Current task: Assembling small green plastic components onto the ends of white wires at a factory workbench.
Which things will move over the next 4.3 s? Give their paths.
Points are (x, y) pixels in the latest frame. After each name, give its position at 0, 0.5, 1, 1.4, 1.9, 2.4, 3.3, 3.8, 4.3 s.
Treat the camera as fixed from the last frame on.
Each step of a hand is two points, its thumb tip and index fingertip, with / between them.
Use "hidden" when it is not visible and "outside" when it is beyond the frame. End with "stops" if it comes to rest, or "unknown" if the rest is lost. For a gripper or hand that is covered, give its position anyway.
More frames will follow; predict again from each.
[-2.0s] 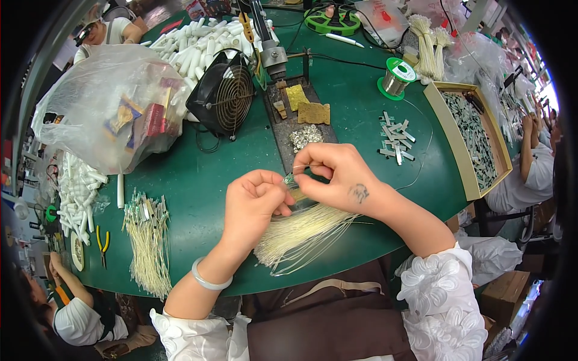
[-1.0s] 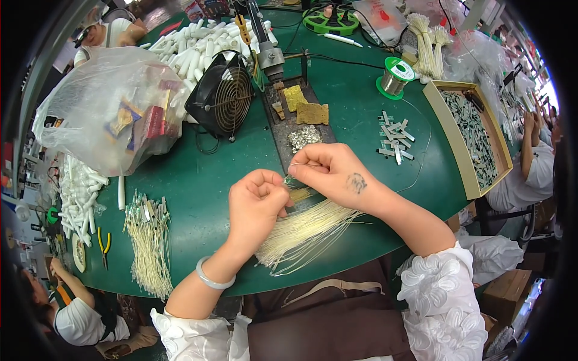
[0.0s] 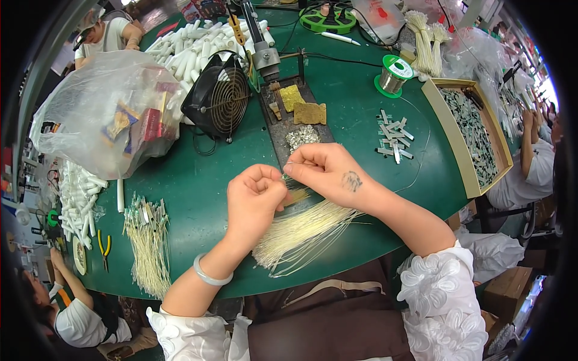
small green circuit board: (285, 178) (284, 155) (288, 137) (289, 136) (286, 138) (285, 134) (227, 152) (245, 163) (244, 164)
thin silver solder wire: (424, 153) (429, 148) (432, 144) (430, 143) (430, 143) (427, 144) stops
left hand: (281, 184)/(281, 181) (279, 159)/(281, 157) (282, 142)/(283, 138) (282, 141)/(284, 137) (281, 140)/(283, 139) (281, 137)/(285, 136) (220, 156)/(223, 157) (240, 168)/(241, 167) (241, 169)/(241, 168)
right hand: (288, 173)/(296, 176) (300, 144)/(305, 146) (298, 139)/(305, 141) (299, 139)/(305, 141) (300, 142)/(305, 144) (299, 139)/(301, 139) (302, 184)/(299, 179) (290, 194)/(282, 186) (307, 180)/(304, 178)

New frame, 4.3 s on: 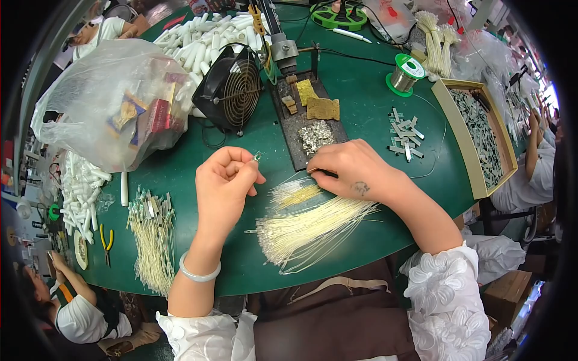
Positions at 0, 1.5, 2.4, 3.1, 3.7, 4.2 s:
small green circuit board: (256, 158) (296, 180) (296, 138) (298, 128) (293, 127) (131, 254)
left hand: (253, 163)/(253, 162) (290, 184)/(290, 181) (291, 142)/(293, 143) (293, 130)/(295, 132) (286, 130)/(290, 132) (125, 251)/(129, 251)
right hand: (319, 176)/(316, 173) (311, 172)/(312, 168) (313, 136)/(318, 141) (311, 130)/(316, 134) (335, 111)/(336, 117) (388, 111)/(399, 113)

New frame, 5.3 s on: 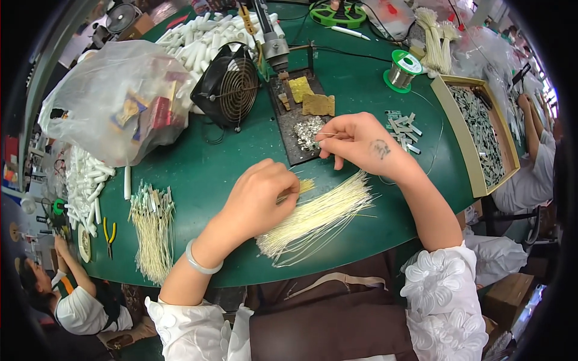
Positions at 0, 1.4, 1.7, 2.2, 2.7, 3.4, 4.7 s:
small green circuit board: hidden (296, 167) (295, 169) (296, 169) (295, 169) (297, 167) (294, 121)
left hand: (289, 195)/(289, 193) (291, 176)/(288, 167) (289, 176)/(288, 174) (289, 177)/(287, 176) (289, 176)/(287, 174) (292, 174)/(291, 172) (288, 125)/(290, 127)
right hand: (322, 143)/(319, 142) (305, 172)/(305, 167) (304, 173)/(302, 166) (303, 166)/(295, 162) unknown

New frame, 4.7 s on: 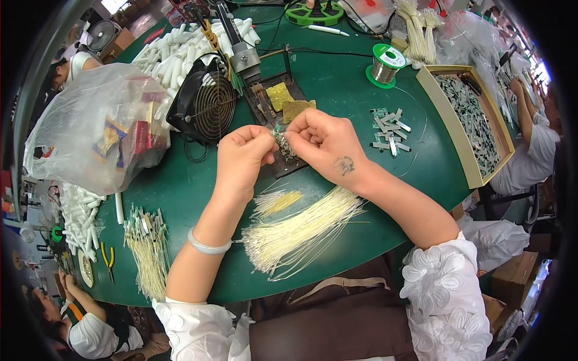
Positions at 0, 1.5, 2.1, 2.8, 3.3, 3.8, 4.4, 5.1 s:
small green circuit board: (276, 132) (249, 172) (255, 216) (215, 250) (238, 208) (276, 191) stops
left hand: (271, 137)/(273, 138) (245, 180)/(246, 178) (244, 223)/(244, 220) (209, 255)/(208, 253) (228, 215)/(228, 210) (274, 198)/(275, 194) (271, 195)/(273, 191) (271, 193)/(275, 193)
right hand: (289, 138)/(295, 137) (285, 222)/(287, 214) (279, 223)/(280, 219) (312, 193)/(314, 190) (293, 204)/(297, 197) (285, 195)/(287, 185) (289, 190)/(284, 182) (287, 192)/(281, 183)

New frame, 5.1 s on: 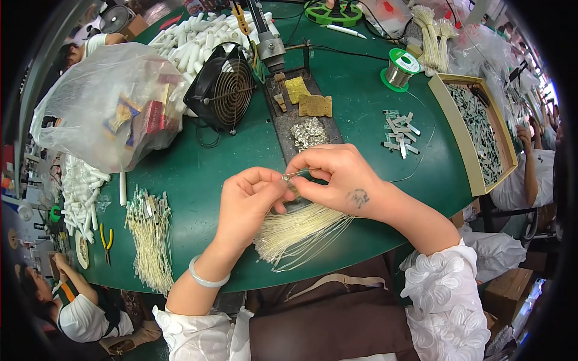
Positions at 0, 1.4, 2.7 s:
small green circuit board: (287, 180) (293, 189) (288, 182)
left hand: (283, 182)/(287, 183) (290, 193)/(292, 193) (285, 183)/(286, 182)

